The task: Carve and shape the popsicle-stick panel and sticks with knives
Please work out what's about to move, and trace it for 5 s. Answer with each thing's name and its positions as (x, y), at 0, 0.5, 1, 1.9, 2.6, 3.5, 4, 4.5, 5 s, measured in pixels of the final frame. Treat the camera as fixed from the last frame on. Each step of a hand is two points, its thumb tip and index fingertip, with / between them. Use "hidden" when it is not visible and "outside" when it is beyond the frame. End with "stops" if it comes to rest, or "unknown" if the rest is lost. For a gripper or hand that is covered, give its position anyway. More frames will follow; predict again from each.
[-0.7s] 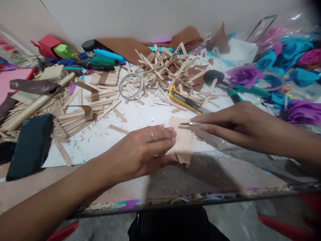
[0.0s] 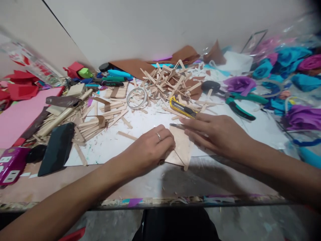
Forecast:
wooden-handled carving knife: (183, 127) (180, 130) (182, 128) (230, 110) (197, 126) (198, 131) (199, 132) (198, 134) (190, 131)
thin carved wooden stick: (179, 157) (176, 160) (181, 143) (178, 143) (176, 144) stops
left hand: (171, 147)/(172, 151) (167, 152)/(178, 148) (164, 146)/(174, 138) (168, 153)/(173, 149) (165, 151)/(171, 153) stops
right hand: (188, 132)/(180, 124) (189, 134)/(178, 125) (194, 134)/(179, 126) (201, 116)/(199, 126) (172, 133)/(190, 143) (172, 135)/(193, 147) (172, 136)/(193, 146) (170, 137)/(193, 147) (169, 138)/(188, 148)

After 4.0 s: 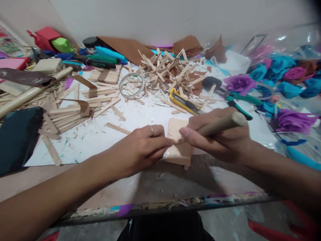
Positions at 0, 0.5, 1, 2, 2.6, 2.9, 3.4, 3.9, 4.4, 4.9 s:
wooden-handled carving knife: (213, 127) (213, 129) (200, 126) (252, 119) (239, 135) (228, 119) (222, 112) (180, 101) (184, 118) (244, 106)
right hand: (179, 130)/(202, 144) (178, 131)/(202, 145) (174, 133)/(194, 145) unknown

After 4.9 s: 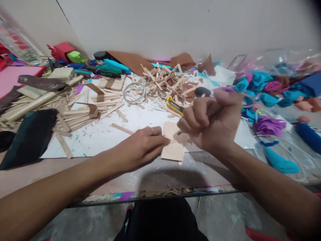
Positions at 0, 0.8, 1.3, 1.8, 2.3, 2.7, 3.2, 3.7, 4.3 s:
wooden-handled carving knife: (211, 111) (204, 128) (203, 132) (211, 118) (213, 120) (203, 127) (198, 114) (195, 111) (206, 106)
left hand: (165, 147)/(170, 148) (167, 147)/(164, 153) (168, 147)/(166, 150) (166, 168)/(170, 158) (168, 178)/(180, 156) (169, 178)/(177, 158) (172, 176)/(180, 156) (175, 174)/(176, 158) (175, 171)/(177, 153)
right hand: (233, 65)/(216, 125) (210, 110)/(210, 140) (209, 110)/(207, 145) (230, 73)/(213, 129) (213, 85)/(216, 133) (193, 103)/(208, 140) (200, 85)/(202, 124) (192, 90)/(199, 115) (213, 75)/(210, 109)

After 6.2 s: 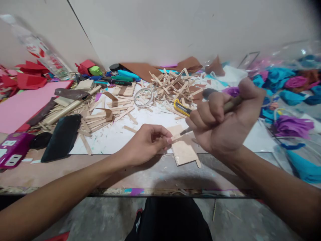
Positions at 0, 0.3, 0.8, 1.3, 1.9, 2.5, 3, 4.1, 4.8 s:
wooden-handled carving knife: (227, 107) (224, 109) (220, 108) (229, 100) (220, 108) (221, 110) (224, 110) (186, 128) (178, 125)
thin carved wooden stick: (178, 137) (177, 136) (179, 137) (181, 131) (176, 128) (176, 132) (177, 130) (166, 115) (165, 114)
left hand: (175, 140)/(172, 143) (184, 141)/(173, 141) (186, 142)/(175, 143) (184, 140)/(176, 137) (181, 137)/(171, 136) (184, 141)/(172, 139) (181, 141)/(174, 139) (171, 124)/(164, 126) (167, 122)/(161, 125)
right hand: (240, 65)/(227, 121) (235, 68)/(225, 123) (231, 70)/(222, 120) (242, 59)/(230, 115) (259, 53)/(222, 124) (246, 68)/(222, 125) (242, 71)/(223, 125) (182, 127)/(180, 133) (180, 126)/(174, 126)

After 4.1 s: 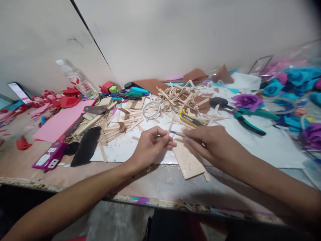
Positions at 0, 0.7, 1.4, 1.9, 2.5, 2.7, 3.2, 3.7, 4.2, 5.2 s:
wooden-handled carving knife: (191, 139) (183, 136) (186, 135) (186, 136) (187, 138) (187, 138) (189, 136) (187, 141) (185, 140) (183, 139)
thin carved wooden stick: (171, 127) (170, 125) (174, 130) (177, 132) (179, 139) (180, 141) (179, 139) (179, 141) stops
right hand: (186, 139)/(185, 143) (185, 138)/(180, 136) (190, 138)/(185, 134) (193, 139)/(184, 136) (194, 140)/(184, 136) (192, 142)/(182, 137) (193, 140)/(184, 136) (193, 144)/(181, 140) (194, 144)/(182, 139) (192, 142)/(181, 137)

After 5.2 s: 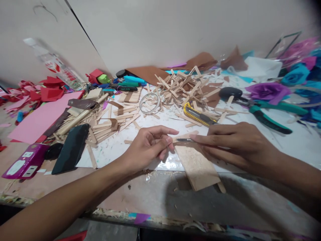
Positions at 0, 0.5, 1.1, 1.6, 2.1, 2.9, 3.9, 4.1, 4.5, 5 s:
wooden-handled carving knife: (192, 141) (214, 126) (210, 138) (210, 137) (208, 139) (210, 137) (206, 142) (207, 139) (199, 131) (191, 127)
thin carved wooden stick: (184, 144) (186, 144) (187, 145) (188, 145) (187, 147) (187, 150) (188, 149) (189, 149) (187, 145) (167, 132)
left hand: (177, 138)/(180, 134) (178, 140)/(183, 142) (177, 143)/(178, 152) (180, 146)/(179, 144) (176, 150)/(177, 152) (174, 145)/(168, 146) (184, 154)/(181, 155) (181, 152)/(183, 153) (185, 151)/(180, 150) (175, 134)/(169, 132)
right hand: (204, 145)/(189, 138) (201, 131)/(207, 138) (198, 144)/(206, 154) (199, 142)/(215, 153) (196, 145)/(210, 155) (197, 142)/(217, 156) (195, 148)/(215, 156) (198, 147)/(210, 154) (197, 140)/(209, 147) (201, 137)/(187, 125)

